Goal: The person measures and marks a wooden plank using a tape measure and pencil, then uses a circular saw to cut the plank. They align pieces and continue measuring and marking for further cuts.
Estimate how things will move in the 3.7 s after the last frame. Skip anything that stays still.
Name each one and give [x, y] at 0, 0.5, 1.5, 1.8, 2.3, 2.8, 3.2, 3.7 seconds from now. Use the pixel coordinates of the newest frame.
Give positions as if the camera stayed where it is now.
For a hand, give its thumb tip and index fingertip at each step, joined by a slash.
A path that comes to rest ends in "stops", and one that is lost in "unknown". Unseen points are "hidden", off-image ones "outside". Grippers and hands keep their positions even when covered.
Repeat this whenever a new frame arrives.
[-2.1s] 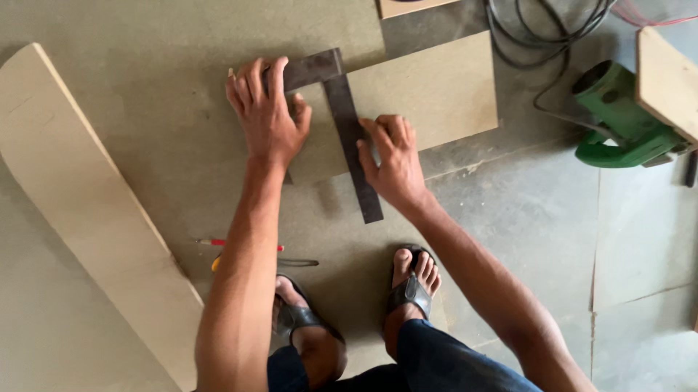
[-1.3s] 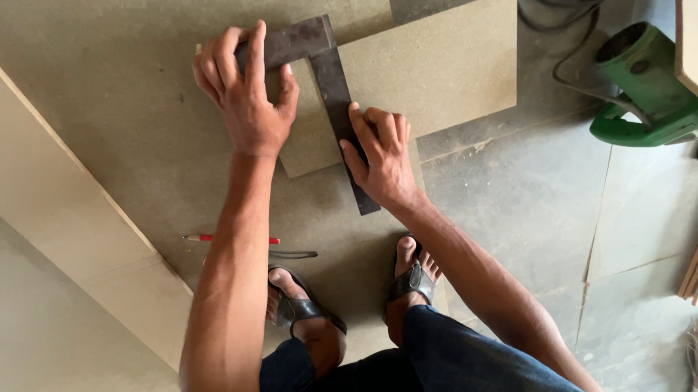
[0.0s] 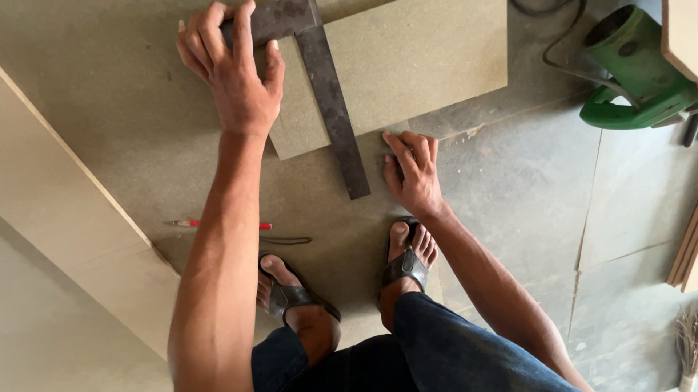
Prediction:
metal try square: [323, 71] [324, 69] [327, 73] [327, 77] [326, 72] [311, 42] [262, 5] [478, 114]
left hand: [272, 43]/[249, 3] [271, 48]/[245, 4] [274, 54]/[250, 6] [276, 52]/[249, 5] [276, 51]/[249, 3] [270, 15]/outside outside [370, 50]/outside
right hand: [390, 156]/[387, 135] [391, 157]/[387, 135] [396, 160]/[394, 139] [396, 162]/[394, 141] [398, 159]/[396, 138] [337, 175]/[368, 134] [328, 126]/[347, 95] [486, 183]/[495, 188]

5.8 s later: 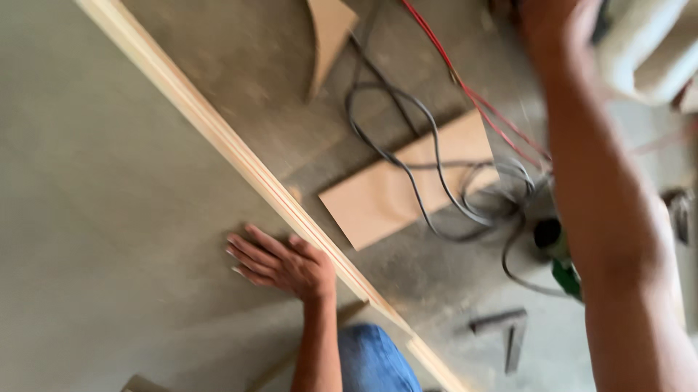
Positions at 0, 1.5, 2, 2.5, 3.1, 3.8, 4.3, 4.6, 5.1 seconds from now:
greenish-grey rectangular board: hidden [343, 386] [392, 302] [417, 271] [422, 259] [425, 252] [410, 266] [385, 196] [385, 196]
tan rectangular MDF board: [408, 180] outside [314, 347] [333, 321] [334, 302] [332, 294] [319, 306] [238, 293] [238, 293]
green circular saw with wooden base: [558, 245] [558, 245] [558, 245] [558, 245] [558, 245] [558, 245] [558, 245] [558, 245] [578, 225]
left hand: [290, 233]/[244, 224] outside [333, 383]/outside [357, 365]/[295, 375] [361, 349]/[299, 358] [362, 344]/[305, 360] [360, 357]/[330, 363] [420, 389]/[409, 380] [609, 300]/[592, 273]
right hand: [440, 81]/[438, 5] [405, 369]/[415, 353] [463, 295]/[466, 284] [494, 274]/[493, 259] [508, 274]/[496, 266] [514, 278]/[501, 261] [510, 299]/[494, 274] [512, 311]/[490, 298] [557, 251]/[542, 242]

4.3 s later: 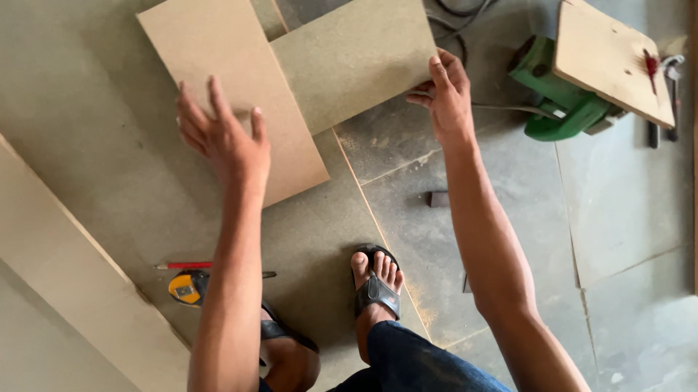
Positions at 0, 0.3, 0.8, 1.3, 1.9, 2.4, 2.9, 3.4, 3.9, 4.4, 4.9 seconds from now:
greenish-grey rectangular board: [344, 63] outside stops
tan rectangular MDF board: [234, 93] outside stops
green circular saw with wooden base: [583, 78] [583, 78] [573, 39] [558, 47] [530, 17] outside [539, 28] [533, 32] [523, 42] [512, 48] [504, 54]
left hand: [256, 108]/[210, 75] [302, 90]/[284, 48] [548, 87]/[536, 58] [472, 90]/[455, 100] [449, 40]/[434, 24] [477, 16]/[468, 29] [492, 16]/[493, 5] [487, 20]/outside [486, 25]/[492, 4] [482, 23]/[488, 7] [479, 29]/[479, 11]
right hand: [438, 58]/[428, 51] [442, 105]/[423, 101] [510, 96]/[495, 80] [524, 90]/[534, 101] [565, 56]/[543, 46] [576, 16]/[531, 9] [616, 36]/[591, 32] [606, 27]/[639, 6] [606, 30]/[627, 12] [608, 27]/[629, 5] [603, 44]/[637, 9]

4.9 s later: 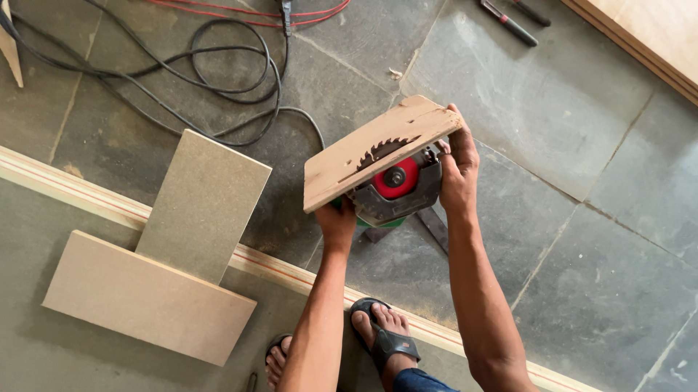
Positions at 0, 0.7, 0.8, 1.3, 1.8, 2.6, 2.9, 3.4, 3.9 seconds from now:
metal try square: [431, 223] [431, 223] [431, 223] [431, 223] [431, 223] [410, 297] [412, 300] [340, 300] [340, 300]
greenish-grey rectangular board: [203, 211] [203, 211] [203, 211] [203, 211] [203, 211] [203, 211] [203, 211] [203, 211] [181, 174]
tan rectangular MDF board: [148, 297] [148, 297] [148, 297] [148, 297] [148, 297] [148, 297] [148, 297] [148, 297] [158, 240]
green circular saw with wooden base: [386, 170] [391, 159] [392, 157] [398, 153] [406, 147] [380, 163] [368, 155] [364, 128] [364, 128]
left hand: [344, 193]/[335, 179] [353, 183]/[340, 168] [355, 179]/[341, 166] [357, 176]/[343, 163] [360, 169]/[345, 154] [388, 214]/[364, 205] [377, 216]/[351, 207] [120, 310]/[91, 307] [122, 288]/[63, 298]
right hand: [445, 156]/[453, 112] [419, 176]/[445, 125] [418, 170]/[439, 124] [427, 156]/[452, 114] [439, 150]/[448, 128] [418, 275]/[429, 269] [426, 279]/[441, 268] [200, 245]/[200, 233] [177, 214]/[183, 214]

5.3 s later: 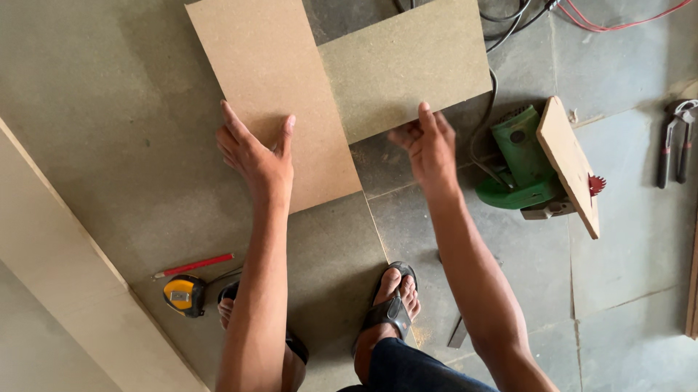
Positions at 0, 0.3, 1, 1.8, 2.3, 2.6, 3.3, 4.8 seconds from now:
left hand: [296, 121]/[219, 104] [301, 117]/[304, 78] [326, 113]/[309, 78] [326, 111]/[308, 77] [326, 109]/[308, 75] [327, 108]/[307, 74] [328, 102]/[312, 67] [300, 98]/[217, 62]
right hand: [426, 106]/[410, 111] [364, 163]/[367, 150] [363, 162]/[362, 148] [366, 161]/[365, 146] [365, 160]/[365, 143] [365, 160]/[365, 142] [361, 158]/[363, 140] [363, 156]/[371, 140]

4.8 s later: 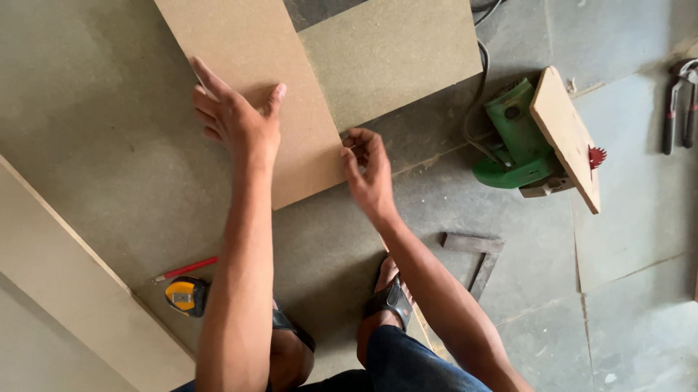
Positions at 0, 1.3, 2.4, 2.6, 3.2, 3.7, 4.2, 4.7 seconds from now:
tan rectangular MDF board: [256, 82] [263, 85] [270, 89] [272, 91] [268, 87] stops
left hand: [280, 91]/[189, 59] [285, 101]/[194, 73] [286, 101]/[197, 69] [286, 101]/[200, 67] [287, 103]/[201, 76] stops
right hand: [345, 148]/[353, 131] [342, 145]/[345, 134] [372, 108]/[384, 99] [371, 99]/[376, 86] [370, 96]/[379, 84] [370, 94]/[380, 83] [371, 97]/[379, 84] [350, 143]/[353, 131]

